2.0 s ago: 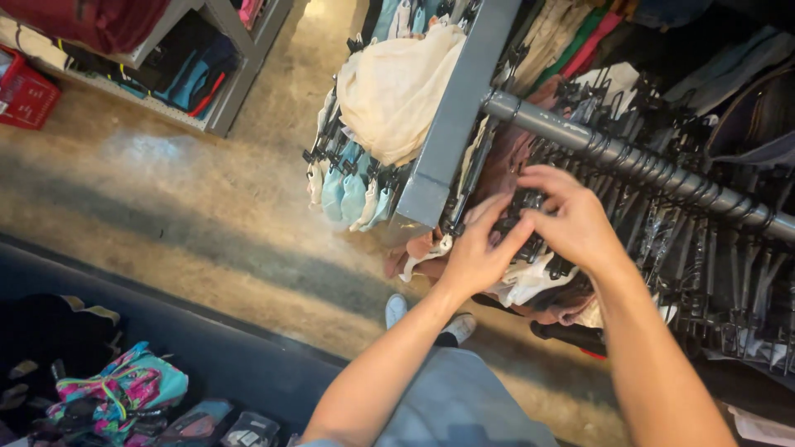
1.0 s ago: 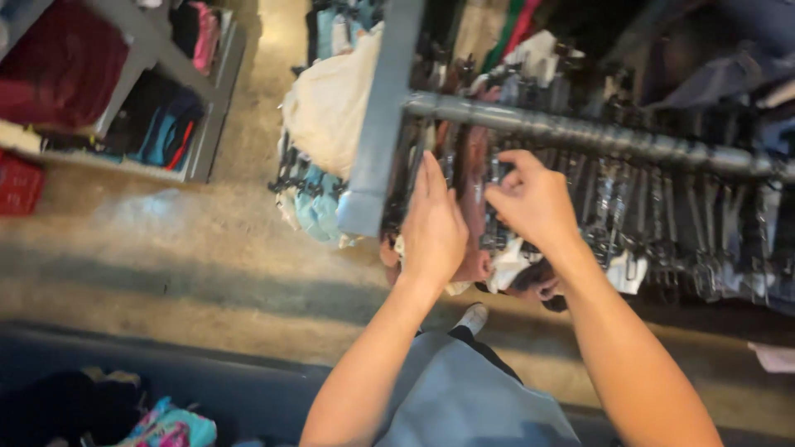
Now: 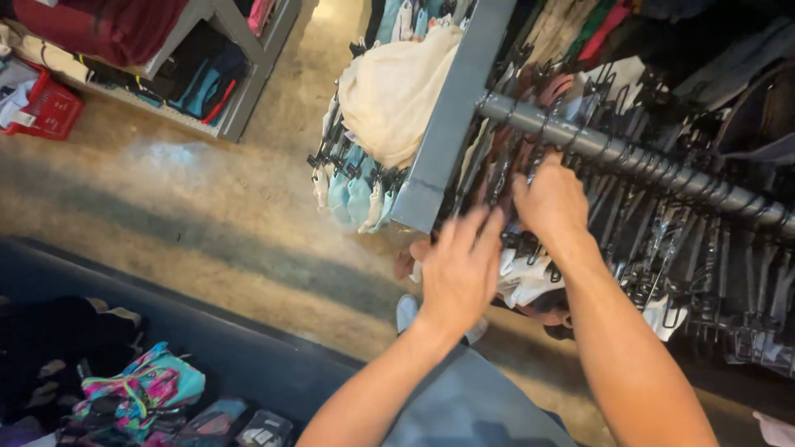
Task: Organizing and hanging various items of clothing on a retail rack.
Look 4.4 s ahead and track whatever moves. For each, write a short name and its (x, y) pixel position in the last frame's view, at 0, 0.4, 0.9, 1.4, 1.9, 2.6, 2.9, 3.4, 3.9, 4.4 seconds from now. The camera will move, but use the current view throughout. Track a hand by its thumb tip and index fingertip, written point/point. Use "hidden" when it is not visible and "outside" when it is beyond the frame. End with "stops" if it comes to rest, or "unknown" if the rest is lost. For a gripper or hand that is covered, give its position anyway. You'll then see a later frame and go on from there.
dusty pink shorts on a hanger: (494, 174) (486, 189) (460, 235) stops
white shorts on clip hangers: (528, 267) (528, 267) (528, 267) (531, 231) (527, 230) (541, 241) (547, 239) (545, 238) (517, 236) (504, 240)
left hand: (493, 239)/(499, 208) (507, 277)/(508, 269) (527, 279)/(509, 236) (523, 267)/(521, 236) (519, 236)/(503, 223) (512, 236)/(501, 203) (520, 233)/(504, 199) (521, 245)/(512, 213) (507, 257)/(513, 238) (583, 276)/(559, 243)
right hand: (518, 180)/(547, 173) (496, 175)/(517, 158) (585, 208)/(605, 185) (566, 210)/(584, 195) (521, 202)/(530, 195) (560, 191)/(583, 170) (572, 206)/(581, 187) (553, 168)/(588, 149) (537, 165)/(560, 151) (600, 228)/(609, 209)

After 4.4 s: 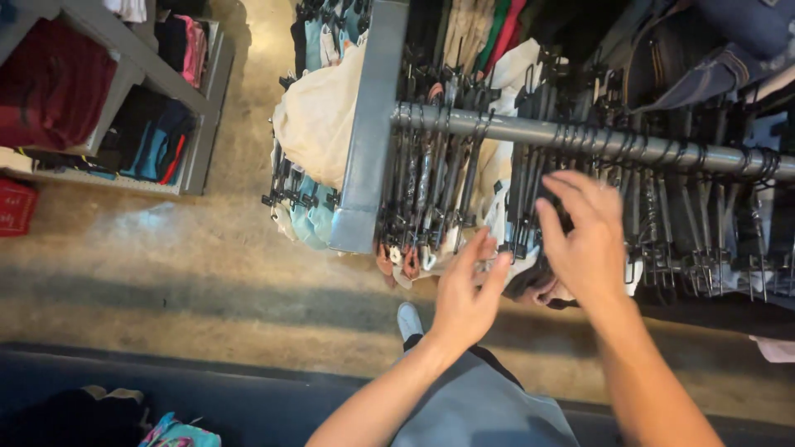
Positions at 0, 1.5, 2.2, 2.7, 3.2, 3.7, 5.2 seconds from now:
left hand: (514, 260)/(491, 232) (525, 186)/(510, 189) (527, 189)/(514, 176) (498, 227)/(485, 180) (484, 227)/(480, 185) (488, 226)/(485, 183) (554, 248)/(556, 208)
right hand: (529, 208)/(533, 188) (539, 180)/(547, 166) (529, 170)/(537, 180) (514, 186)/(532, 167) (544, 197)/(574, 167) (547, 206)/(579, 171) (574, 206)/(629, 177)

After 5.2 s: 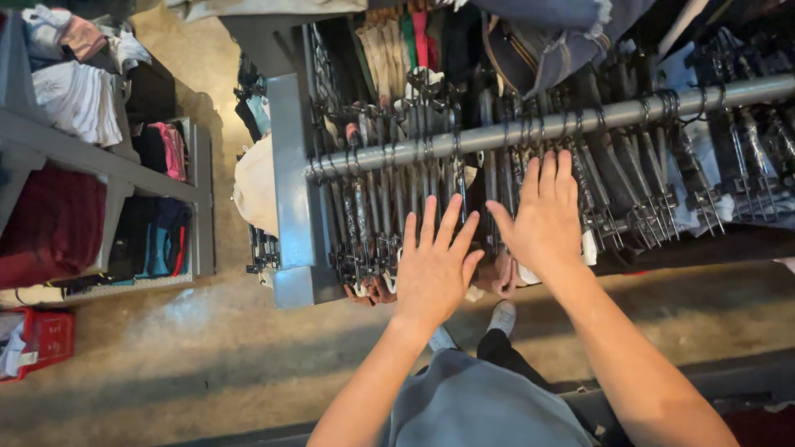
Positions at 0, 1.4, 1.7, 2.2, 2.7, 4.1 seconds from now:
bunch of black shorts on clip hangers: hidden (597, 202) (597, 202) (597, 202) (597, 202) (568, 221)
bunch of cream shorts on hangers: (565, 242) (535, 241) (533, 231) (514, 239) (516, 241) (503, 231)
left hand: (481, 250)/(474, 212) (570, 183)/(592, 159) (584, 167)/(594, 161) (553, 170)/(544, 170) (546, 179)/(565, 158) (437, 355)/(459, 332)
right hand: (494, 204)/(534, 162) (567, 314)/(555, 303) (584, 319)/(573, 308) (585, 316)/(573, 304) (626, 310)/(615, 291) (556, 176)/(581, 156)

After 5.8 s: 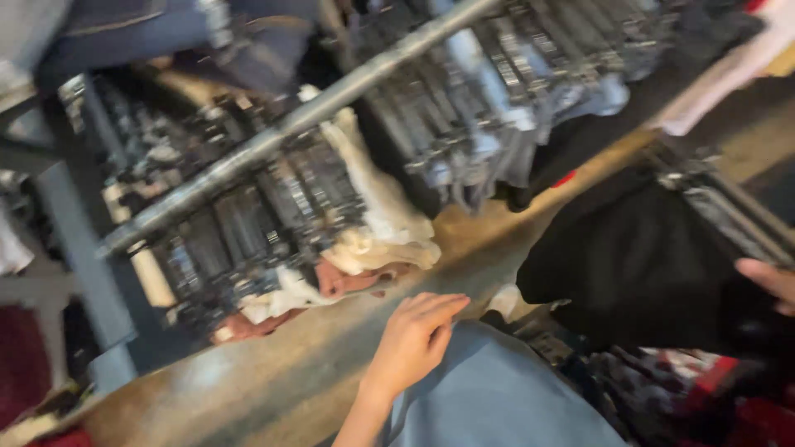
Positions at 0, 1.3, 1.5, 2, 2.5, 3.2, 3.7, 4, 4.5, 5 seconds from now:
bunch of black shorts on clip hangers: (658, 261) (694, 249) (677, 230) (647, 113) (597, 25) (588, 37) (568, 53) stops
bunch of gray-blue shorts on hangers: (522, 106) (468, 87) (471, 94) (457, 95) (468, 82) (448, 78) (471, 90) stops
left hand: (446, 325)/(464, 305) (574, 18)/outside (579, 29)/(536, 1) (574, 51)/(535, 23) (588, 42)/(538, 16) (582, 22)/outside (595, 101)/(590, 87) (498, 215)/(491, 204) (424, 341)/(420, 329) (375, 377)/(370, 364)
right hand: (740, 265)/(748, 254) (741, 263)/(757, 238) (736, 235)/(741, 221) (695, 99)/(698, 106) outside outside outside (566, 51)/(540, 37) (348, 150)/(364, 135) (351, 158)/(351, 127)

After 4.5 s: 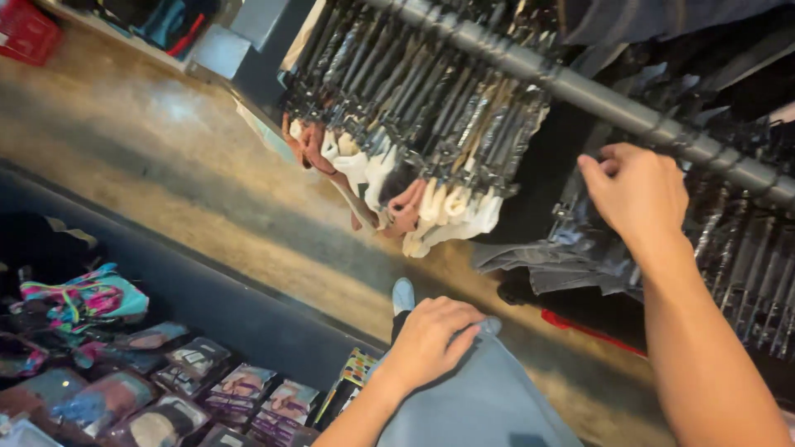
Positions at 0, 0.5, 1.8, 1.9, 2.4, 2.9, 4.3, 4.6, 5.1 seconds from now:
black shorts on a clip hanger: (574, 205) (576, 203) outside outside outside (637, 428) (714, 271) stops
bunch of gray-blue shorts on hangers: (727, 255) (727, 255) (727, 255) (727, 255) (625, 224) (616, 223) (587, 212) stops
left hand: (475, 332)/(481, 322) (407, 305)/(413, 294) (672, 367)/(685, 365) (722, 356)/(749, 351) (719, 260)/(706, 245) (714, 256)/(691, 247) (703, 305)/(723, 300) (496, 374)/(501, 366) (460, 361)/(470, 351)
right hand: (591, 166)/(608, 170) (582, 171)/(607, 153) outside outside outside outside (766, 324)/(789, 311) (574, 399)/(568, 381) (502, 378)/(493, 356)

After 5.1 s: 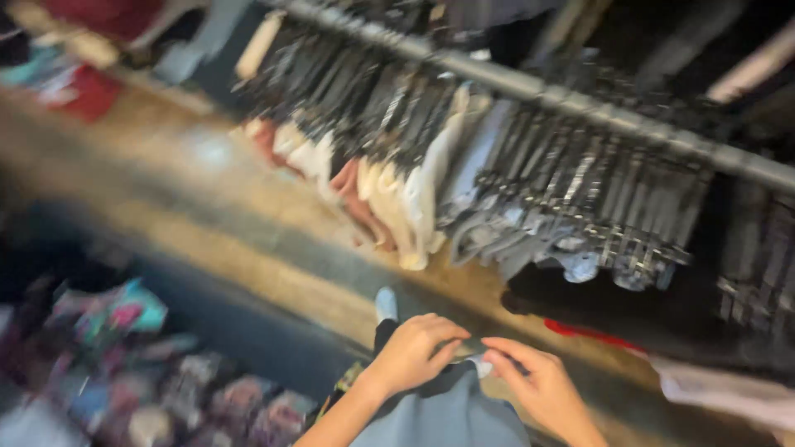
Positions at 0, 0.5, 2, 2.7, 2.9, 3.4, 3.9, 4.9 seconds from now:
bunch of gray-blue shorts on hangers: (578, 199) (578, 199) (571, 189) (567, 184) stops
light blue denim shorts on a hanger: hidden hidden hidden (704, 176) (704, 176) (682, 218) (686, 176) (713, 212)
left hand: (454, 348)/(464, 338) (324, 256)/(333, 244) (520, 123)/(489, 125) (487, 107)/(470, 85) (500, 116)/(490, 82) (499, 139)/(485, 129) (497, 132)/(489, 117) (538, 151)/(510, 123)
right hand: (500, 366)/(490, 344) (433, 284)/(428, 264) (656, 170)/(672, 166) (706, 194)/(738, 188) (708, 189)/(722, 180) (716, 190)/(713, 196) (639, 175)/(710, 151) (722, 238)/(722, 222)

